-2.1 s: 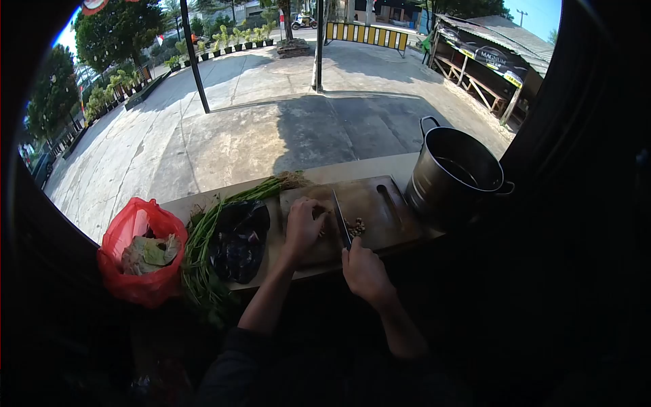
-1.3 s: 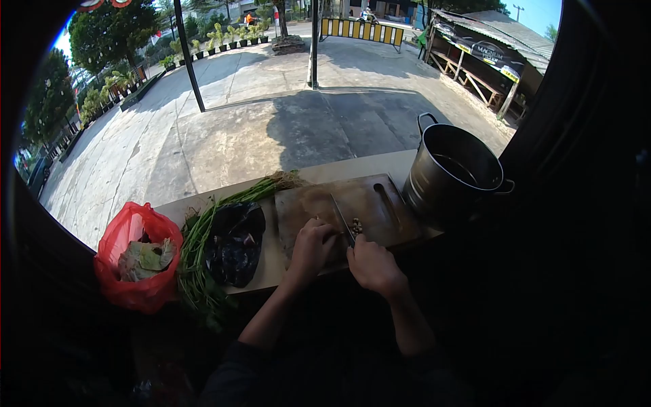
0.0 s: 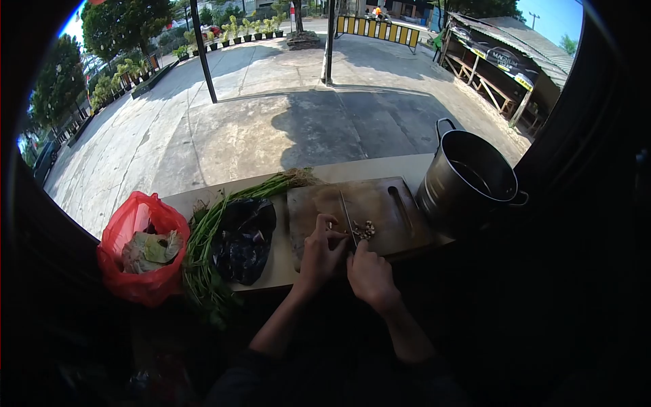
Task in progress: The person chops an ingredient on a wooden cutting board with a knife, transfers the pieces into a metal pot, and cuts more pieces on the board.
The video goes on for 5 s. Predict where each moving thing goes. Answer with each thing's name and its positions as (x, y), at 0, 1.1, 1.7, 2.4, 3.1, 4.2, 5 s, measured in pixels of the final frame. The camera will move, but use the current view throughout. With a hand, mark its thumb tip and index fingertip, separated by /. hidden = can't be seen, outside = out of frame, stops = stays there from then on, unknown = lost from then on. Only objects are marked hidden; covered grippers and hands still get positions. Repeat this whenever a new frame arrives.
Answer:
left hand: (346, 238)/(335, 223) (330, 227)/(326, 223) (336, 232)/(332, 228) (348, 241)/(344, 235) (346, 240)/(343, 235) (341, 243)/(339, 225) (329, 230)/(325, 221)

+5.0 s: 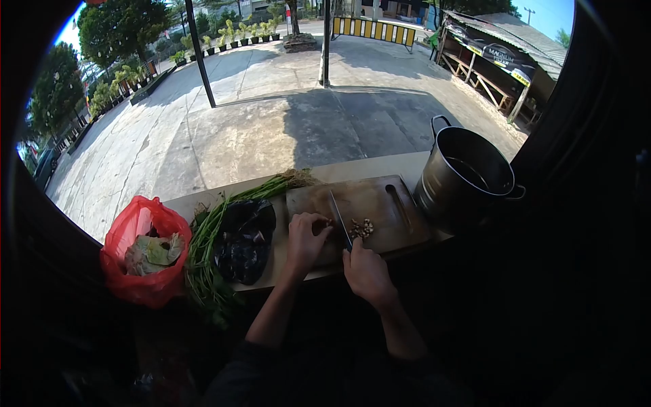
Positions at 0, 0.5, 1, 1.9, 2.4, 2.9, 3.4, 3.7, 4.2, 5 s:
left hand: (328, 229)/(324, 220) (343, 236)/(347, 220) (343, 241)/(343, 234) (339, 240)/(337, 233) (338, 239)/(336, 232) (337, 239)/(335, 232) (324, 227)/(326, 218) (327, 226)/(325, 220) (342, 238)/(341, 234) (339, 241)/(339, 233)
right hand: (345, 250)/(356, 253) (352, 247)/(363, 248) (358, 242)/(369, 245) (350, 250)/(362, 252) (347, 246)/(358, 249) (348, 245)/(359, 247) (345, 254)/(356, 258) (354, 246)/(364, 249) stops

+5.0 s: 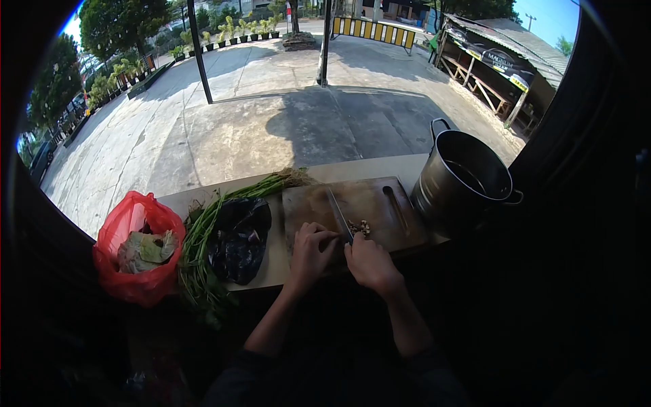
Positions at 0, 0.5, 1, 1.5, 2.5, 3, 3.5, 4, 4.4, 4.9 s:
left hand: (335, 242)/(336, 234) (333, 239)/(332, 232) (311, 231)/(320, 226) (306, 240)/(317, 234) (332, 240)/(331, 234) (334, 241)/(331, 235) (332, 242)/(330, 235) (329, 238)/(326, 224) stops

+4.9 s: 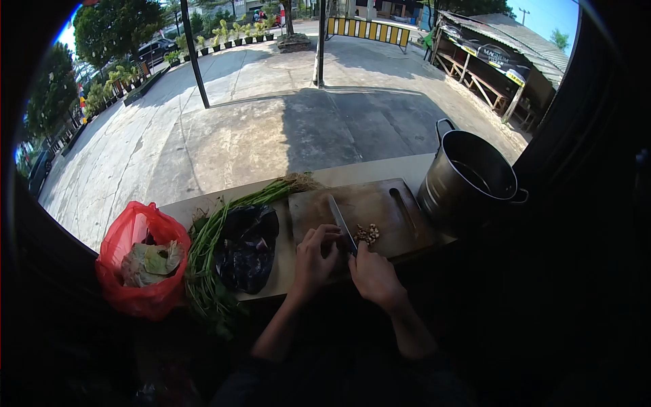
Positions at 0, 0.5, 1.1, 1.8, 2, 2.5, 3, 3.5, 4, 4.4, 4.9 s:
kitchen knife with black handle: (348, 238) (355, 236) (351, 234) (346, 233) (347, 239) (347, 236) (372, 238) (367, 240) (352, 250) (357, 248) (367, 246)
left hand: (338, 245)/(336, 231) (321, 235)/(318, 228) (338, 244)/(337, 236) (338, 245)/(337, 236) (337, 244)/(336, 237) (337, 245)/(334, 240) (344, 249)/(344, 241) (344, 247)/(342, 242) (361, 243)/(358, 242) (368, 237)/(366, 238) (357, 225)/(361, 215)
right hand: (351, 256)/(361, 257) (354, 254)/(365, 254) (350, 252)/(362, 253) (345, 254)/(357, 254) (346, 258)/(358, 257) (350, 254)/(361, 254) (375, 252)/(378, 262) (372, 256)/(380, 257) (367, 268)/(374, 256) (368, 268)/(374, 249) (376, 266)/(387, 257)

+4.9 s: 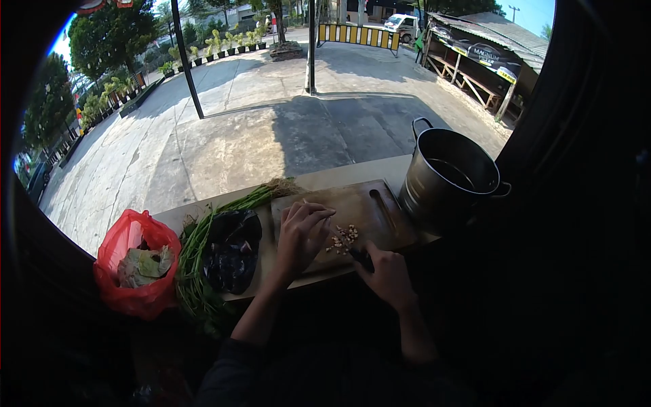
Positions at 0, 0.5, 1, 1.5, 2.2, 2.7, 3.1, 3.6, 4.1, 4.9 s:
kitchen knife with black handle: (344, 246) (368, 246) (347, 252) (351, 230) (480, 152) (482, 152) (480, 151) (485, 154) (485, 157) (460, 173)
pile of small pale chopped pieces: (344, 239) (344, 239) (337, 242) (342, 218) (467, 160) hidden hidden hidden hidden hidden
left hand: (331, 225)/(334, 215) (335, 260)/(327, 231) (335, 251)/(335, 232) (338, 222)/(343, 205) (461, 144)/(463, 139) (469, 163)/(481, 158) (459, 147)/(460, 144) (458, 172)/(462, 169) (458, 159)/(463, 155) (370, 179)/(377, 171)
right hand: (352, 265)/(364, 256) (372, 255)/(376, 268) (352, 263)/(354, 275) (357, 241)/(356, 255) (483, 168)/(486, 183) (483, 164)/(485, 182) (484, 163)/(483, 181) (488, 167)/(485, 181) (488, 174)/(483, 188) (461, 185)/(467, 199)

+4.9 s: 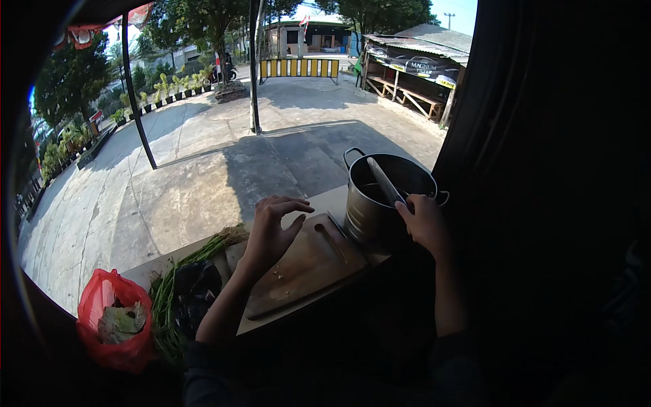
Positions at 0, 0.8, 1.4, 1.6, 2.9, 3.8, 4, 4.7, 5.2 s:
kitchen knife with black handle: (393, 194) (299, 284) (285, 286) (282, 287) (404, 178) (400, 183) (365, 220) (331, 276) (375, 270)
left hand: (304, 218)/(309, 210) (270, 273)/(272, 263) (279, 296)/(277, 279) (275, 292)/(276, 280) (395, 186)/(394, 179) (377, 183)/(373, 173) (342, 205)/(339, 198) (280, 306)/(283, 303) (356, 215)/(360, 200)
right hand: (395, 205)/(404, 216) (309, 294)/(316, 307) (295, 297)/(301, 311) (293, 298)/(298, 311) (408, 193)/(413, 204) (404, 197)/(408, 205) (374, 236)/(368, 249) (341, 286)/(338, 299) (387, 286)/(377, 299)

